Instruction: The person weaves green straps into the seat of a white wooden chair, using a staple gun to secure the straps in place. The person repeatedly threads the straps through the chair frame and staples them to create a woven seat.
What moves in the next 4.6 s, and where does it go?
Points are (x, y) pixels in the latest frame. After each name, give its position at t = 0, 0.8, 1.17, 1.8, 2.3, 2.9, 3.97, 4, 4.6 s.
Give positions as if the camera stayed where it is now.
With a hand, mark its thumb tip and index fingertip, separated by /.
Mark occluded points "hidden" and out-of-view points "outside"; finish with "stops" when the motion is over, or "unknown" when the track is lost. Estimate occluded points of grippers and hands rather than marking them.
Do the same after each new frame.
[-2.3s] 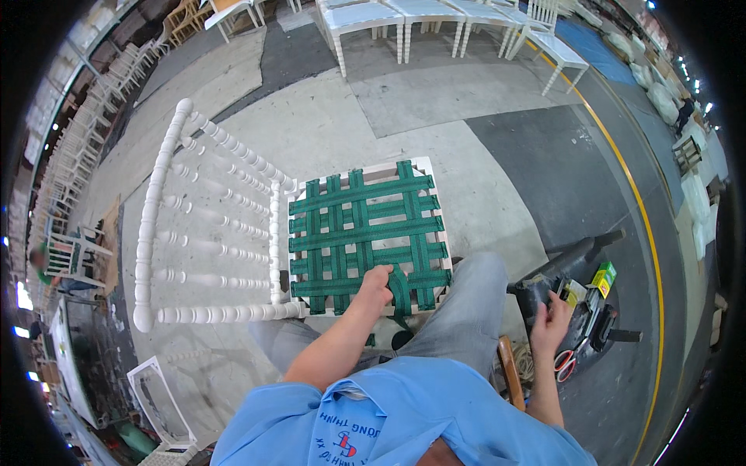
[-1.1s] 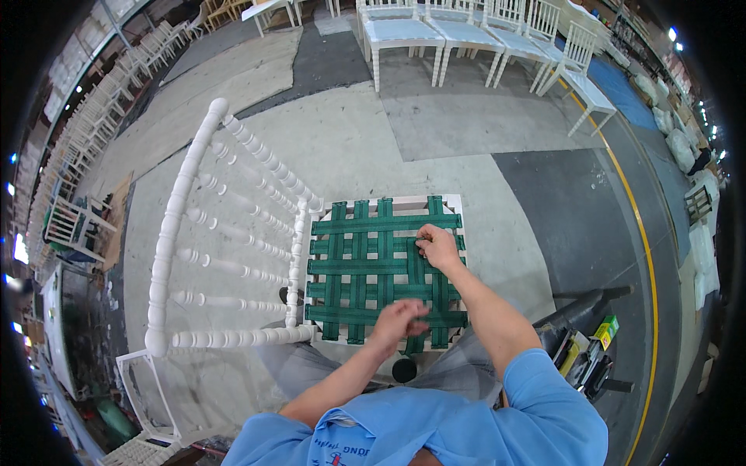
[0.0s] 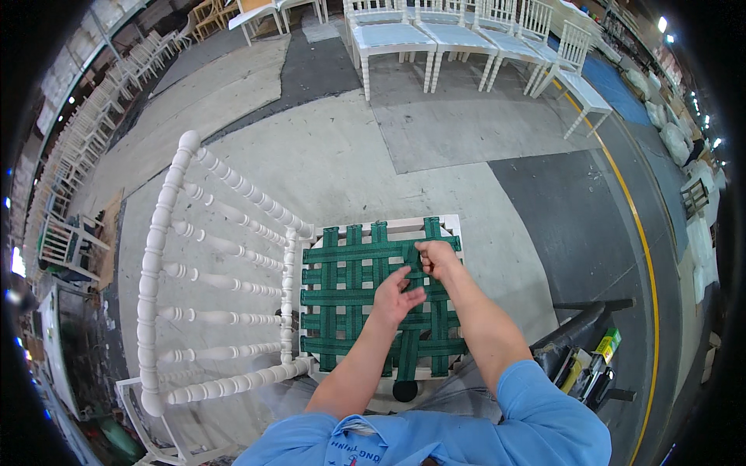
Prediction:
yellow pneumatic staple gun: (574, 369) (574, 369) (574, 369) (574, 369) (574, 369) (571, 376) (409, 238) (408, 237) (396, 232)
left hand: (399, 268)/(406, 265) (405, 239)/(406, 244) (406, 245)/(403, 242) (407, 251)/(404, 236) (411, 245)/(405, 225) stops
right hand: (413, 242)/(419, 249) (416, 241)/(418, 234) (416, 244)/(416, 240) (411, 223)/(412, 222) (466, 227)/(464, 225) (564, 381)/(567, 382) (419, 223)/(423, 228) (416, 220)/(421, 226) (409, 218)/(414, 224)

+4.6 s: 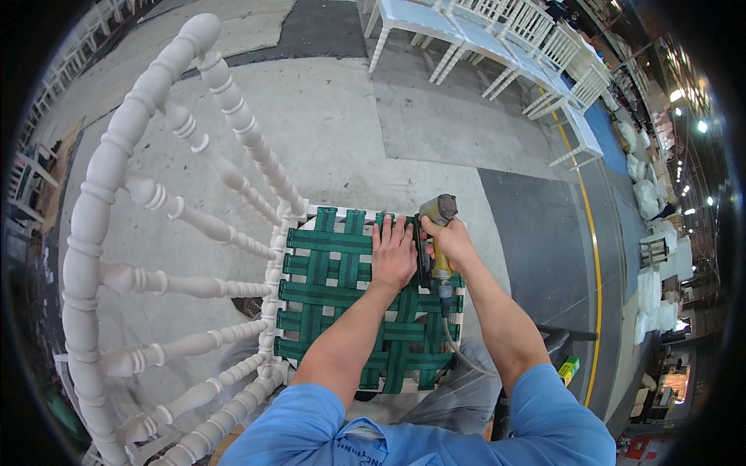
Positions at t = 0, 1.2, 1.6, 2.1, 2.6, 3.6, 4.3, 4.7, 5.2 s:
yellow pneumatic staple gun: (438, 242) (445, 246) (565, 343) (529, 385) (533, 399) stops
green webbing strap: (403, 319) (406, 317) (395, 328) (395, 328) (384, 322) (391, 328) (390, 341) (390, 329) (395, 324)
left hand: (413, 243)/(411, 222) (411, 239)/(406, 228) (390, 224)/(387, 215) (376, 359)/(378, 361) (360, 343)/(355, 347) (387, 347)/(378, 341) (388, 391)/(379, 392) (400, 365)/(403, 334) (394, 361)/(407, 326)
right hand: (422, 217)/(425, 225) (431, 223)/(432, 228) (565, 324)/(561, 325) (546, 366)/(534, 368) (516, 344)/(525, 332) (437, 337)/(433, 330) (379, 358)/(384, 356) (379, 360)/(378, 351) (384, 350)/(384, 355)

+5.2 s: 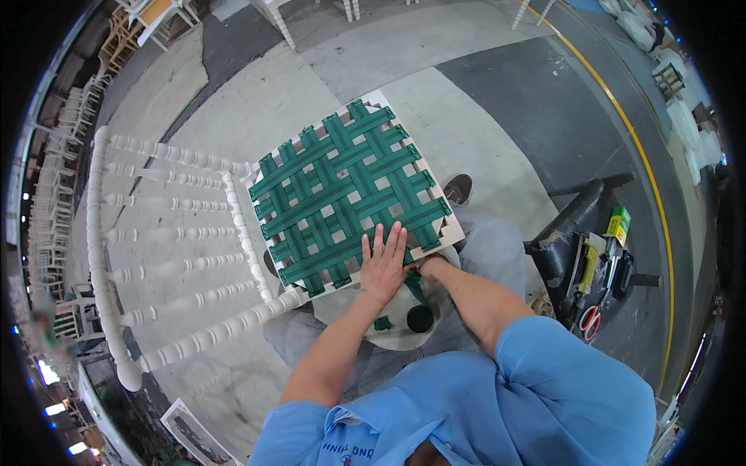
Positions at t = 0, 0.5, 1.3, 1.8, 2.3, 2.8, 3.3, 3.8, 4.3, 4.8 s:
yellow pneumatic staple gun: (586, 263) (586, 263) (586, 263) (586, 263) (586, 263) (586, 263) (587, 264) (544, 264) (438, 270) (435, 274)
green webbing strap: (396, 233) (394, 224) (391, 249) (396, 267) (409, 261) (388, 245) (388, 243) (404, 236) (411, 234) (412, 232)
left hand: (411, 269)/(402, 229) (411, 266)/(402, 226) (395, 271)/(407, 277) (397, 266)/(404, 264) (395, 258)/(404, 253) (387, 239)/(397, 235) (382, 238)/(394, 234) (385, 235)/(396, 229) stops
right hand: (412, 266)/(417, 271) (410, 240)/(390, 243) (398, 236)/(384, 241) (401, 241)/(392, 249) (401, 252)/(400, 262) (454, 274)/(454, 270) (584, 260)/(590, 262) (530, 248)/(533, 236) (415, 262)/(427, 261) (409, 269)/(424, 266)

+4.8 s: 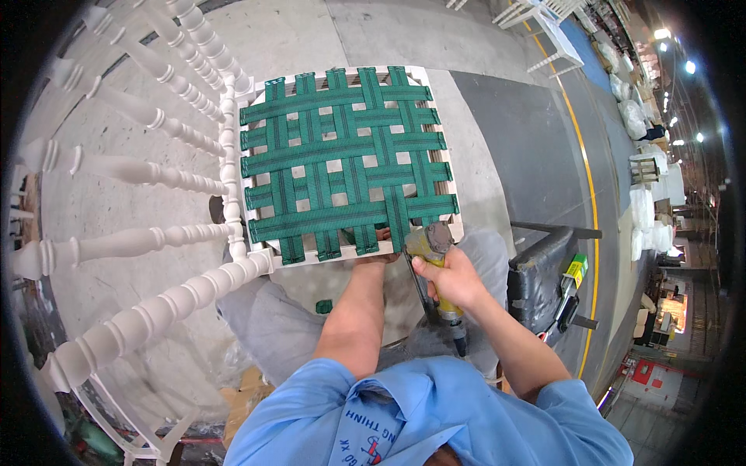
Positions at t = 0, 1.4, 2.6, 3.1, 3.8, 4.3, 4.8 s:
yellow pneumatic staple gun: (436, 273) (450, 270) (434, 270) (579, 293) (560, 303) stops
green webbing strap: (397, 221) (388, 231) (386, 227) (385, 243) (378, 243) (390, 263) (382, 238)
red-handled scissors: (548, 333) (548, 333) (548, 333) (548, 333) (548, 333) (560, 342) (456, 254)
left hand: (369, 213)/(382, 210) (389, 212)/(395, 225) (391, 209)/(399, 219) (388, 257)/(387, 240) (384, 258)/(370, 236) (392, 272)/(391, 266) (375, 221)/(380, 228)
right hand: (413, 261)/(421, 261) (433, 254)/(431, 257) (416, 252)/(419, 254) (584, 274)/(578, 274) (544, 322)/(546, 330) (556, 338)/(554, 330) (460, 275)/(462, 243)

